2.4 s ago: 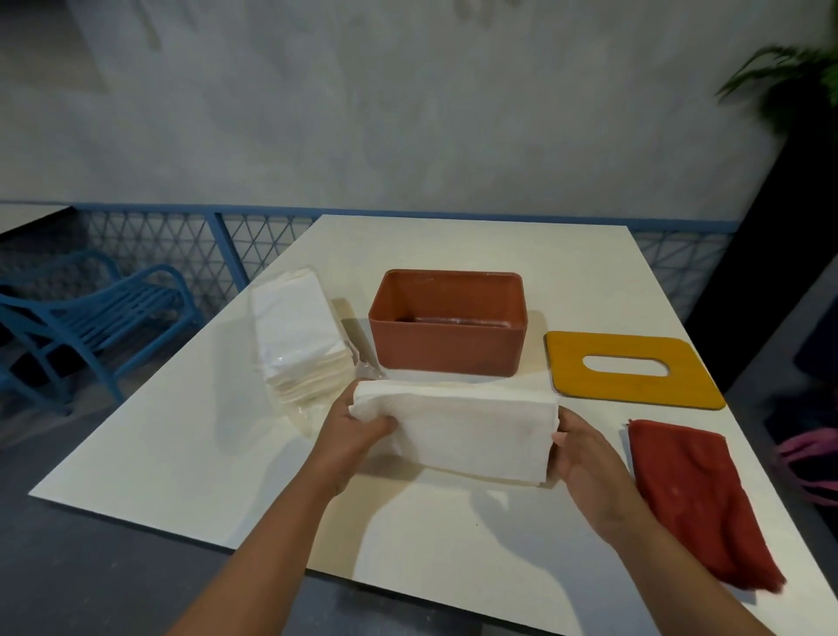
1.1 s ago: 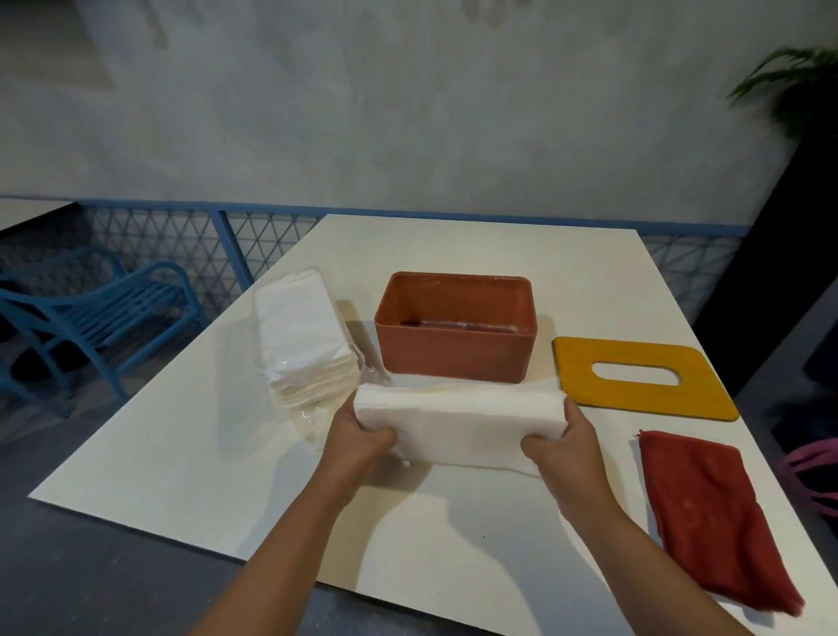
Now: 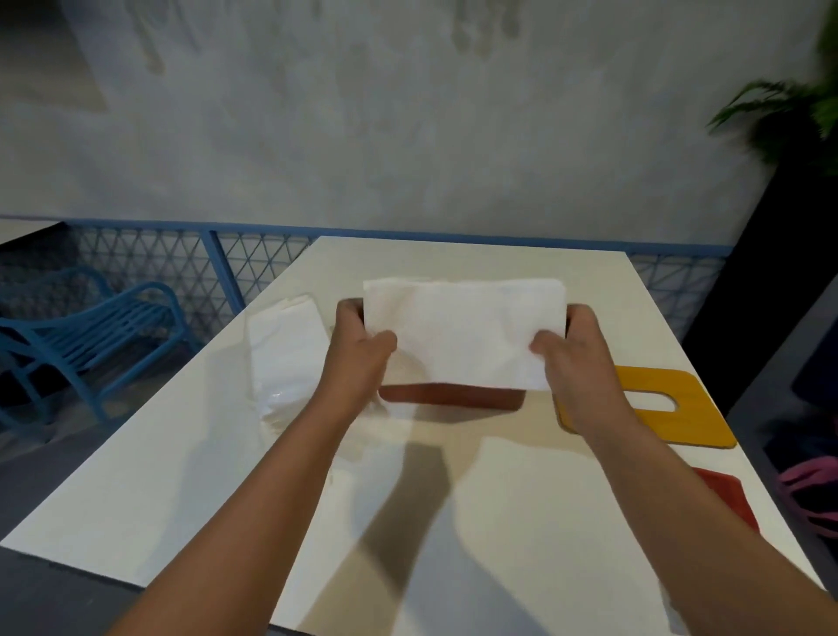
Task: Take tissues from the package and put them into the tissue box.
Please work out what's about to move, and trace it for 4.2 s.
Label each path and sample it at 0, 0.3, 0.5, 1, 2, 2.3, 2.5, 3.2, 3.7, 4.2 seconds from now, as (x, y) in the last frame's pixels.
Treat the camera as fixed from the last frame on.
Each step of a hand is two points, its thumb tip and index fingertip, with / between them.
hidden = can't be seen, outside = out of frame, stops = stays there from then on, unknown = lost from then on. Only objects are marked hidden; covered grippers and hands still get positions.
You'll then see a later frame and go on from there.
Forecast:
stack of white tissues: (465, 333) (458, 298) (453, 327) (455, 348) stops
left hand: (388, 335)/(375, 301) (409, 300)/(391, 250) (413, 317)/(417, 280) (406, 347)/(404, 342) (408, 311)/(415, 314) (356, 369)/(360, 357) (310, 421)/(310, 411) (272, 415)/(276, 365) (282, 415)/(269, 362) (286, 421)/(269, 363)
right hand: (535, 334)/(543, 310) (514, 284)/(535, 255) (510, 305)/(502, 291) (497, 335)/(493, 338) (468, 317)/(455, 323) (406, 364)/(398, 371) (371, 387)/(365, 388) (319, 386)/(296, 388) (320, 379)/(303, 384) (302, 399)/(294, 391)

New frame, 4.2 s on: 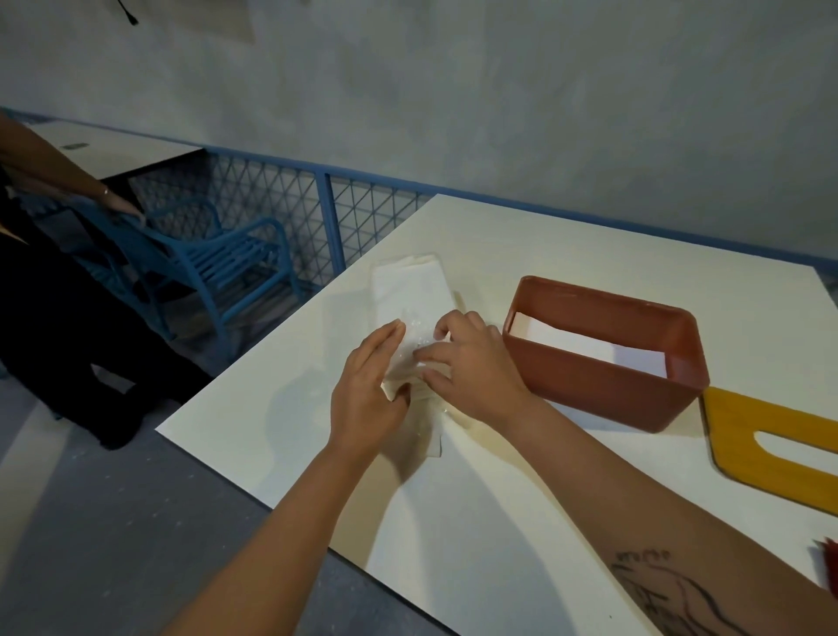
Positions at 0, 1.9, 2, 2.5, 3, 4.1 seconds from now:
stack of white tissues: hidden (447, 396) (454, 402) (577, 444) (610, 479) (605, 470)
left hand: (403, 385)/(398, 324) (427, 380)/(424, 345) (429, 397)/(401, 336) (510, 442)/(497, 403) (558, 461)/(526, 416) (565, 493)/(537, 426)
right hand: (425, 368)/(417, 357) (468, 429)/(440, 412) (488, 435)/(455, 417) (664, 464)/(669, 451) (704, 501)/(721, 474) (666, 507)/(698, 451)

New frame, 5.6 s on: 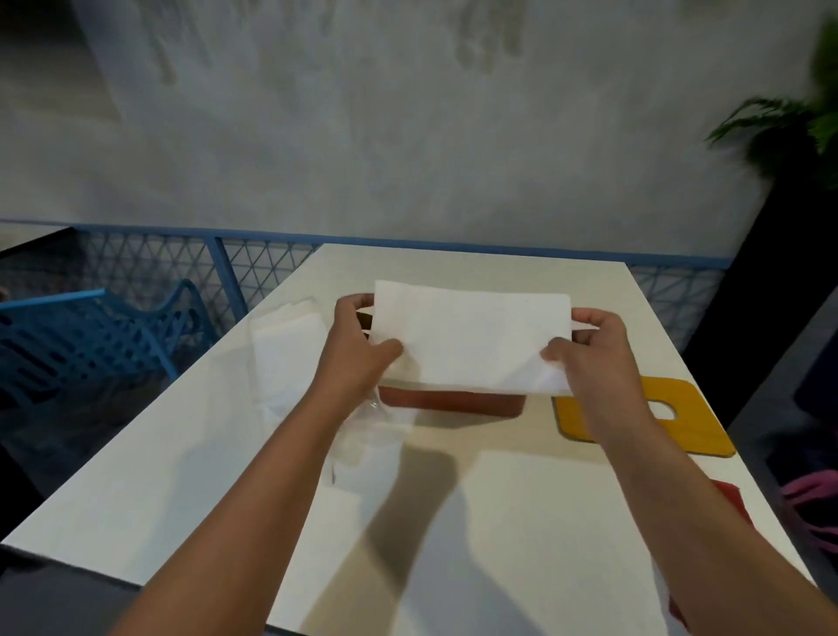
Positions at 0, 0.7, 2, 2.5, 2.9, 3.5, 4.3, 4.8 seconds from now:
stack of white tissues: (471, 338) (454, 344) (449, 358) (450, 356) stops
left hand: (397, 340)/(377, 296) (402, 330)/(409, 327) (407, 362)/(410, 347) (422, 367)/(415, 349) (432, 335)/(428, 319) (307, 444)/(303, 436) (292, 438)/(272, 380) (281, 442)/(271, 385)
right hand: (545, 345)/(568, 311) (509, 331)/(502, 334) (496, 366)/(473, 347) (496, 355)/(479, 348) (484, 336)/(473, 334) (380, 432)/(368, 429) (323, 407)/(299, 395) (342, 424)/(329, 429)

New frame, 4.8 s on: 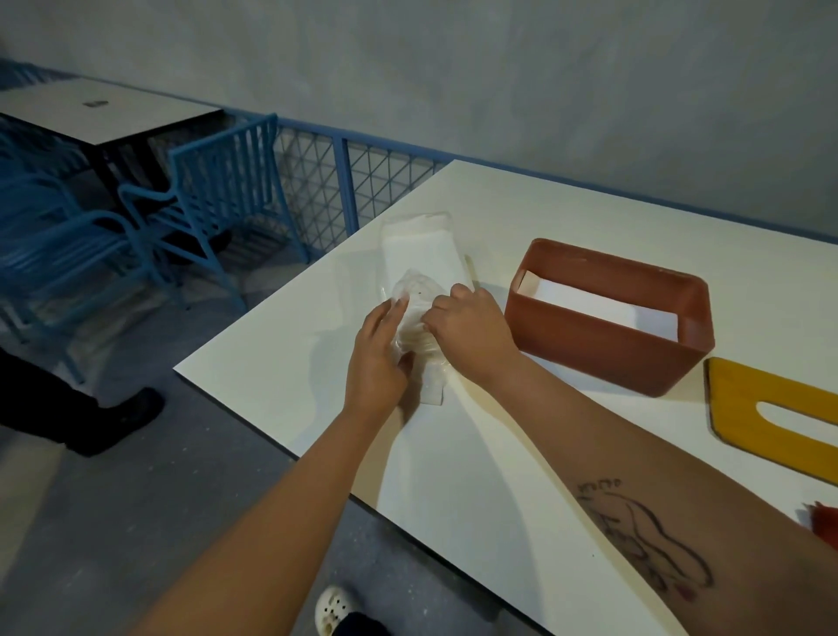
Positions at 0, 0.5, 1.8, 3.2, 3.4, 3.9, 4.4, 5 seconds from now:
stack of white tissues: hidden (423, 332) (525, 351) (617, 424) (619, 429) (617, 422) (618, 419) (611, 420)
clear plastic tissue package: (423, 278) (425, 281) (468, 302) stops
left hand: (398, 352)/(400, 295) (415, 343)/(421, 291) (469, 360)/(457, 336) (577, 432)/(545, 354) (576, 428)/(554, 374) (564, 425)/(550, 370) (556, 421)/(554, 380) (554, 424)/(538, 368)
right hand: (460, 351)/(449, 353) (442, 357)/(438, 341) (611, 365)/(596, 341) (683, 460)/(714, 415) (683, 456)/(719, 414) (681, 455)/(715, 411) (682, 457)/(713, 406) (685, 459)/(712, 414)

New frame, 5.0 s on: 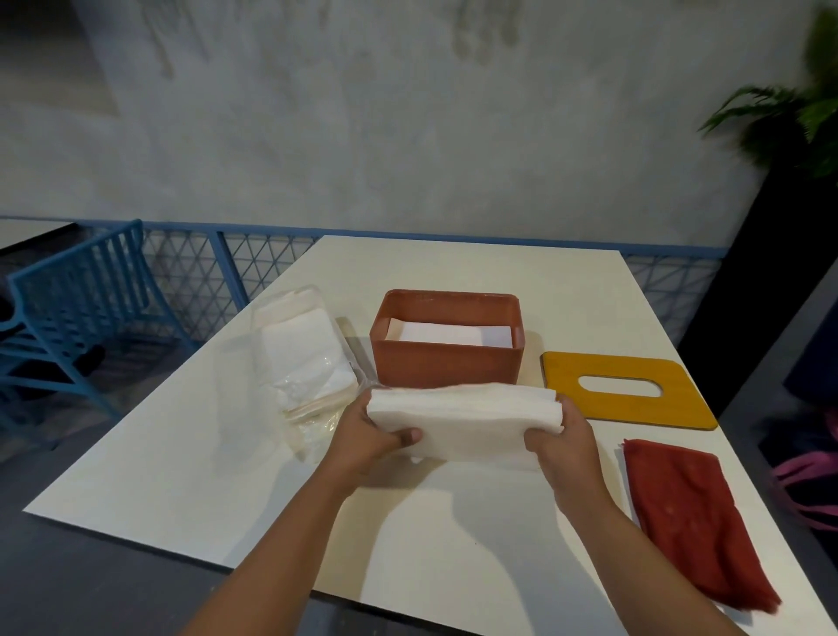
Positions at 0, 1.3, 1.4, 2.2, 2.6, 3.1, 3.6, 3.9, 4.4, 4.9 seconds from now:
stack of white tissues: (465, 422) (449, 380) (455, 394) (439, 377) (439, 370) (466, 299) (466, 317) (461, 336) (459, 342) (459, 349)
left hand: (423, 441)/(402, 397) (447, 338)/(424, 320) (444, 355)/(429, 337) (439, 361)/(421, 348) (401, 290)/(387, 281) (390, 261)/(380, 231) (401, 291)/(401, 239) (392, 302)/(402, 259) (394, 302)/(408, 280) (413, 331)/(425, 310)
right hand: (523, 436)/(529, 394) (462, 360)/(465, 329) (461, 381)/(473, 332) (450, 439)/(455, 391) (473, 427)/(464, 381) (518, 280)/(536, 264) (505, 281)/(523, 261) (499, 303)/(507, 290) (493, 310)/(498, 288) (487, 328)/(479, 332)

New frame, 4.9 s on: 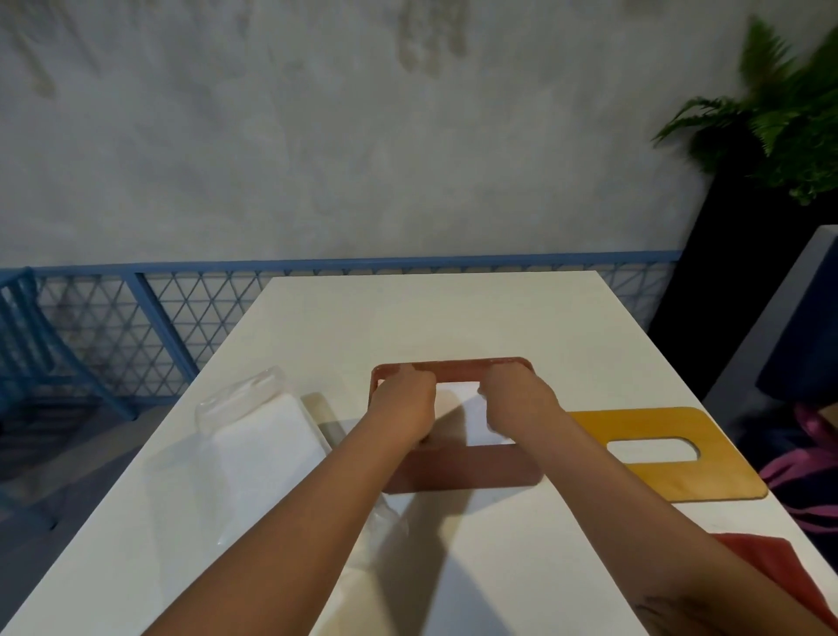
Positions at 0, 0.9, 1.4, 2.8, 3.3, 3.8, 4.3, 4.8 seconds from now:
stack of white tissues: (458, 414) (456, 408) (462, 390) stops
clear plastic tissue package: (261, 451) (261, 451) (261, 451) (275, 440) stops
left hand: (414, 420)/(423, 386) (432, 424)/(425, 389) (390, 464)/(393, 449) (278, 568)/(266, 511) (276, 571)/(252, 513) (278, 575)/(256, 515) (275, 574)/(257, 517) (278, 576)/(253, 509)
right hand: (501, 405)/(492, 409) (505, 406)/(496, 400) (433, 448)/(426, 441) (333, 522)/(279, 496) (297, 560)/(295, 548) (293, 528)/(284, 530) (294, 537)/(282, 527) (353, 571)/(323, 574)

